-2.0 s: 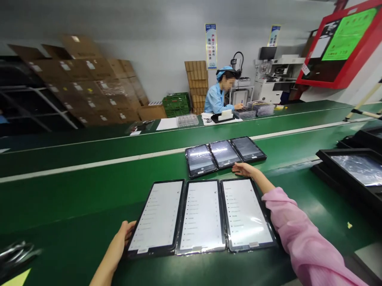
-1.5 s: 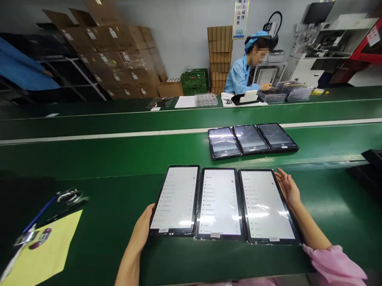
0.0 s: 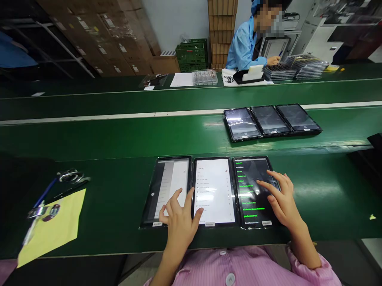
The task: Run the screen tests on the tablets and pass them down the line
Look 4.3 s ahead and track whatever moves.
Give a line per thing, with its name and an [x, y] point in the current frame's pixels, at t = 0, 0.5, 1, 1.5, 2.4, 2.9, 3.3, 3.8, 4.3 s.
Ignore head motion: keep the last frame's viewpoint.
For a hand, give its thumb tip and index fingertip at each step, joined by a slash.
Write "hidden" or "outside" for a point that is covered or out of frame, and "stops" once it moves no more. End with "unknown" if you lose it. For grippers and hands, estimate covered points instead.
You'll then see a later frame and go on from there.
left hand: [200, 206]/[192, 190] [196, 206]/[188, 192] [196, 209]/[188, 193] [169, 208]/[152, 193] [207, 203]/[207, 188] [176, 197]/[177, 191] [163, 193]/[162, 184] [149, 181]/[153, 175] [191, 176]/[195, 158]
right hand: [269, 195]/[257, 183] [260, 199]/[248, 198] [268, 197]/[257, 192] [263, 194]/[255, 188] [260, 194]/[256, 185] [261, 193]/[259, 185] [263, 193]/[260, 185] [256, 189]/[257, 194] [214, 178]/[214, 165]

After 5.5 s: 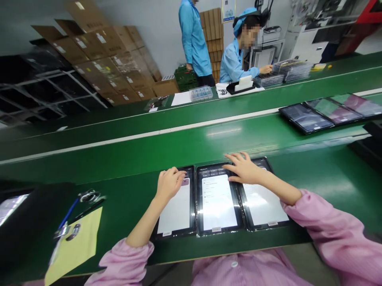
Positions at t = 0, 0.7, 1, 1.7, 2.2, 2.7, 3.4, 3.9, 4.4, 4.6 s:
left hand: [182, 173]/[185, 174] [193, 161]/[194, 166] [198, 160]/[191, 169] [229, 154]/[228, 164] [238, 165]/[235, 161] [220, 168]/[227, 156] [174, 176]/[180, 168] [173, 185]/[179, 177] [156, 175]/[156, 171] [145, 192]/[150, 186]
right hand: [227, 178]/[224, 169] [268, 142]/[259, 149] [273, 137]/[262, 144] [248, 154]/[258, 159] [250, 147]/[256, 159] [254, 165]/[255, 161] [252, 159]/[253, 162] [231, 204]/[229, 185] unknown

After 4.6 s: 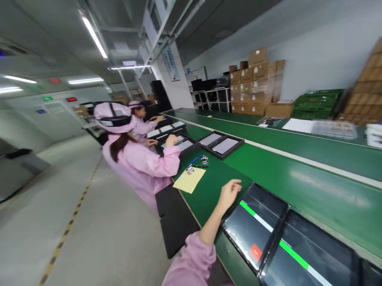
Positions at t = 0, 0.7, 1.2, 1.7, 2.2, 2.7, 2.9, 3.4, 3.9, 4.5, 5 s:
left hand: [239, 185]/[242, 183] [250, 219]/[248, 196] [263, 205]/[266, 204] [284, 197]/[278, 202] [276, 214]/[279, 199] [278, 214]/[288, 200] [278, 211]/[282, 204] [279, 208]/[281, 205] [345, 278]/[368, 264] [337, 272]/[347, 274] [338, 273]/[347, 267]

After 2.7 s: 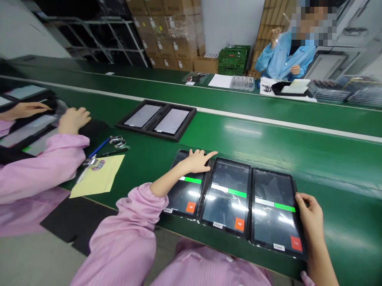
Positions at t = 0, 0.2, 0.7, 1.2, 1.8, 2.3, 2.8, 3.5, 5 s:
left hand: [209, 167]/[216, 153] [209, 165]/[212, 158] [210, 162]/[212, 159] [246, 184]/[255, 171] [243, 184]/[248, 181] [243, 184]/[247, 178] [243, 181]/[262, 172] [237, 171]/[244, 171] [196, 166]/[199, 158]
right hand: [295, 194]/[296, 195] [296, 193]/[294, 191] [295, 193]/[293, 189] [295, 192]/[293, 189] [295, 193]/[293, 189] [295, 193]/[293, 189] [295, 193]/[293, 189] [296, 194]/[295, 190] [271, 234]/[266, 220]

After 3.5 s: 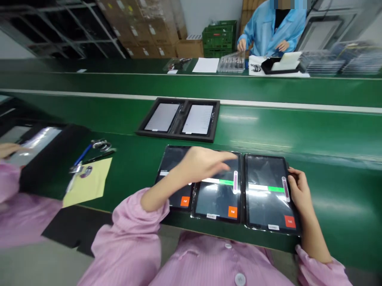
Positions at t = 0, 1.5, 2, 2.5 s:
left hand: [223, 161]/[232, 160] [186, 161]/[189, 152] unknown
right hand: [288, 175]/[287, 171] [264, 217]/[260, 204] [289, 161]/[284, 161] [284, 161]/[284, 162]

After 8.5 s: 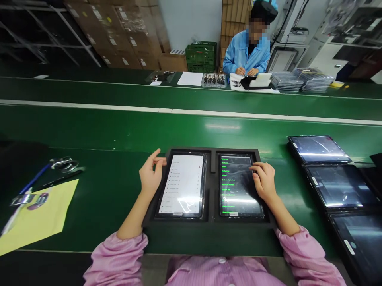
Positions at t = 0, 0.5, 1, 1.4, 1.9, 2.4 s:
left hand: [162, 161]/[160, 151] [175, 171]/[177, 158] [165, 163]/[151, 148] [171, 185]/[162, 158] [169, 180]/[159, 157] [169, 174]/[162, 157]
right hand: [254, 172]/[249, 171] [248, 177]/[245, 181] [248, 178]/[245, 182] [239, 193]/[232, 188] [243, 191]/[238, 183] [244, 185]/[239, 180]

